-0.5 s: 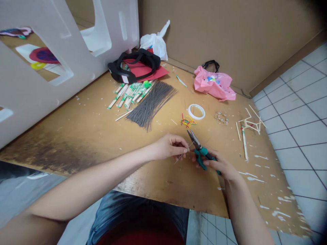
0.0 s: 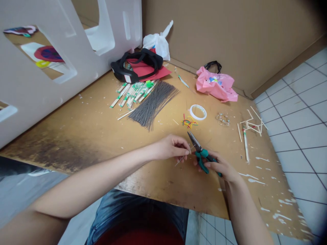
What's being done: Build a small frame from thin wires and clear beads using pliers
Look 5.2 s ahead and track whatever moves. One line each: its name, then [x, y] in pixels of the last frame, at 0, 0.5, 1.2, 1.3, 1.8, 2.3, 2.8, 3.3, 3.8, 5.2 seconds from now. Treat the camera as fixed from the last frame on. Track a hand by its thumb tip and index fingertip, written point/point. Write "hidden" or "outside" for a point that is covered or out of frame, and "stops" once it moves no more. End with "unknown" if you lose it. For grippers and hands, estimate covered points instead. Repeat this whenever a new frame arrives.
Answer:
teal-handled needle-nose pliers: [201, 152] [201, 152] [201, 152] [201, 152] [200, 152] [200, 153] [198, 152] [196, 160] [190, 170] [204, 150]
short thin wire piece: [185, 154] [186, 154] [185, 154] [185, 153] [184, 154] [184, 155] [180, 153] [187, 140] [194, 152] [177, 121]
left hand: [194, 155]/[190, 154] [194, 154]/[190, 154] [192, 155]/[189, 155] [192, 155]/[189, 155] [193, 155]/[189, 155] [192, 155]/[188, 155] [188, 155]/[186, 154] [193, 141]/[188, 137] [196, 157]/[192, 153] [173, 126]/[174, 127]
right hand: [204, 165]/[194, 154] [203, 164]/[194, 154] [203, 164]/[194, 156] [203, 165]/[195, 158] [202, 165]/[195, 158] [201, 165]/[195, 159] [203, 165]/[198, 159] [203, 173]/[196, 166] [198, 183]/[190, 176] [205, 162]/[203, 159]

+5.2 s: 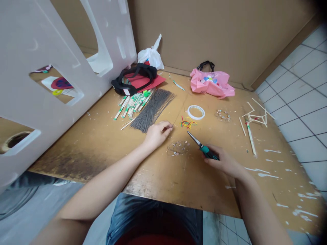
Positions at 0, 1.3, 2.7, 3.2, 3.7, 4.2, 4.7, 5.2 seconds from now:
teal-handled needle-nose pliers: [203, 148] [201, 150] [199, 150] [199, 150] [198, 150] [199, 148] [219, 141] [223, 140]
short thin wire piece: [174, 124] [183, 153] [185, 151] [185, 151] [184, 152] [184, 151] [177, 139] [174, 131]
left hand: [171, 129]/[172, 129] [189, 154]/[191, 151] [189, 155]/[192, 153] [188, 154]/[192, 153] [187, 154]/[191, 153] [186, 155]/[188, 154] [181, 136]/[180, 134] [178, 129]/[175, 131]
right hand: [205, 160]/[203, 157] [204, 162]/[195, 157] [202, 162]/[196, 159] [200, 161]/[197, 161] [200, 163]/[198, 161] [203, 159]/[201, 158] [220, 150]/[218, 144] [223, 146]/[223, 137]

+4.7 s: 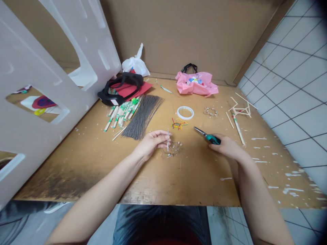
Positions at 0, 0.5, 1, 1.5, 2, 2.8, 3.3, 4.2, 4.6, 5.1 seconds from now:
wire frame with clear beads: [172, 150] [172, 150] [172, 150] [172, 150] [181, 143] [175, 150] [174, 153] [174, 156] stops
short thin wire piece: [168, 140] [164, 134] [161, 131] [168, 144] [166, 134] [171, 139] [176, 144] [209, 123] [214, 125] [202, 136]
left hand: [171, 137]/[171, 135] [168, 131]/[165, 133] [164, 128]/[161, 130] [173, 142]/[169, 145] [168, 134]/[167, 136] [173, 139]/[173, 139] [180, 144]/[177, 147] [178, 121]/[177, 122] [202, 143]/[199, 139] [196, 137]/[194, 139]
right hand: [211, 145]/[209, 139] [214, 141]/[213, 132] [197, 138]/[196, 137] [185, 141]/[184, 140] [189, 138]/[187, 139] [183, 144]/[181, 143] [179, 150]/[178, 152] [209, 127]/[211, 128] [216, 125]/[216, 125] [203, 141]/[201, 143]

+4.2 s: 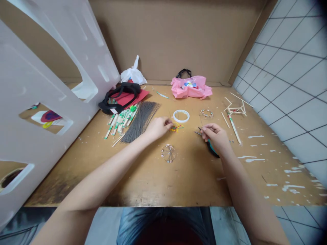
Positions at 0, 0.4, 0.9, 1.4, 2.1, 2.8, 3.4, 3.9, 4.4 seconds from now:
teal-handled needle-nose pliers: [208, 141] [208, 141] [208, 141] [208, 141] [208, 141] [208, 141] [207, 139] [211, 137] [229, 128]
short thin wire piece: [201, 124] [206, 126] [196, 137] [183, 144] [178, 146] [178, 147] [175, 146] [176, 146] [172, 145]
left hand: [172, 124]/[172, 126] [198, 144]/[194, 140] [190, 138]/[189, 141] [184, 145]/[181, 145] [177, 146]/[175, 147] [178, 145]/[177, 147] [177, 144]/[176, 146] [176, 145]/[174, 147] [173, 144]/[168, 148]
right hand: [202, 128]/[203, 128] [207, 126]/[208, 126] [198, 142]/[195, 144] [184, 147]/[185, 147] [180, 148]/[182, 149] [179, 150]/[179, 151] [201, 142]/[201, 137] [214, 147]/[214, 138] [238, 144]/[218, 131]

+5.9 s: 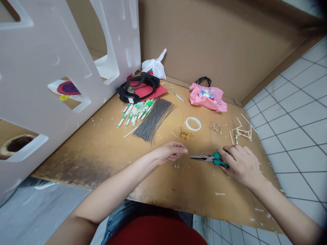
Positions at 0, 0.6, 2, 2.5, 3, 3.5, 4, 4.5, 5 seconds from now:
teal-handled needle-nose pliers: [215, 159] [213, 158] [219, 156] [207, 156] [207, 156] [208, 160] [205, 161] [206, 161] [217, 161]
short thin wire piece: [188, 154] [187, 154] [187, 151] [185, 152] [185, 152] [187, 156] [182, 143] [184, 149] [185, 151]
left hand: [188, 152]/[185, 154] [188, 152]/[184, 154] [188, 148]/[182, 153] [188, 149]/[180, 152] [188, 149]/[179, 151] [187, 154]/[181, 159] [184, 143]/[178, 149] [186, 149]/[178, 154] [184, 152]/[179, 156]
right hand: [221, 158]/[217, 151] [219, 157]/[213, 151] [225, 158]/[221, 148] [217, 155]/[210, 148] [216, 154]/[209, 147] [218, 164]/[208, 157] [209, 166]/[208, 156] [206, 156]/[201, 151] [187, 151]/[184, 153]

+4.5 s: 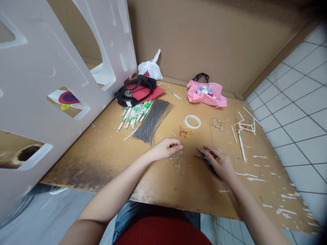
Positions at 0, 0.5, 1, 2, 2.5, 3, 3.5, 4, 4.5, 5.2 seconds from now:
teal-handled needle-nose pliers: [206, 158] [217, 158] stops
wire frame with clear beads: [178, 159] [178, 159] [182, 159] [182, 157] [182, 156] [184, 150] [181, 149] [179, 154] [181, 156] [179, 153]
left hand: [184, 148]/[177, 153] [183, 151]/[178, 155] [180, 151]/[178, 153] [182, 151]/[179, 148] [182, 150]/[180, 148] [179, 143]/[179, 146] [177, 143]/[176, 143] [177, 147]/[175, 148] [177, 152]/[179, 151] [180, 153]/[181, 149]
right hand: [206, 153]/[201, 148] [186, 150]/[184, 152] [189, 155]/[188, 156] [187, 153]/[184, 152] [189, 151]/[186, 150] [195, 146]/[192, 144] [189, 150]/[187, 149] [189, 151]/[186, 151] [191, 150]/[188, 149] [186, 153]/[183, 152]

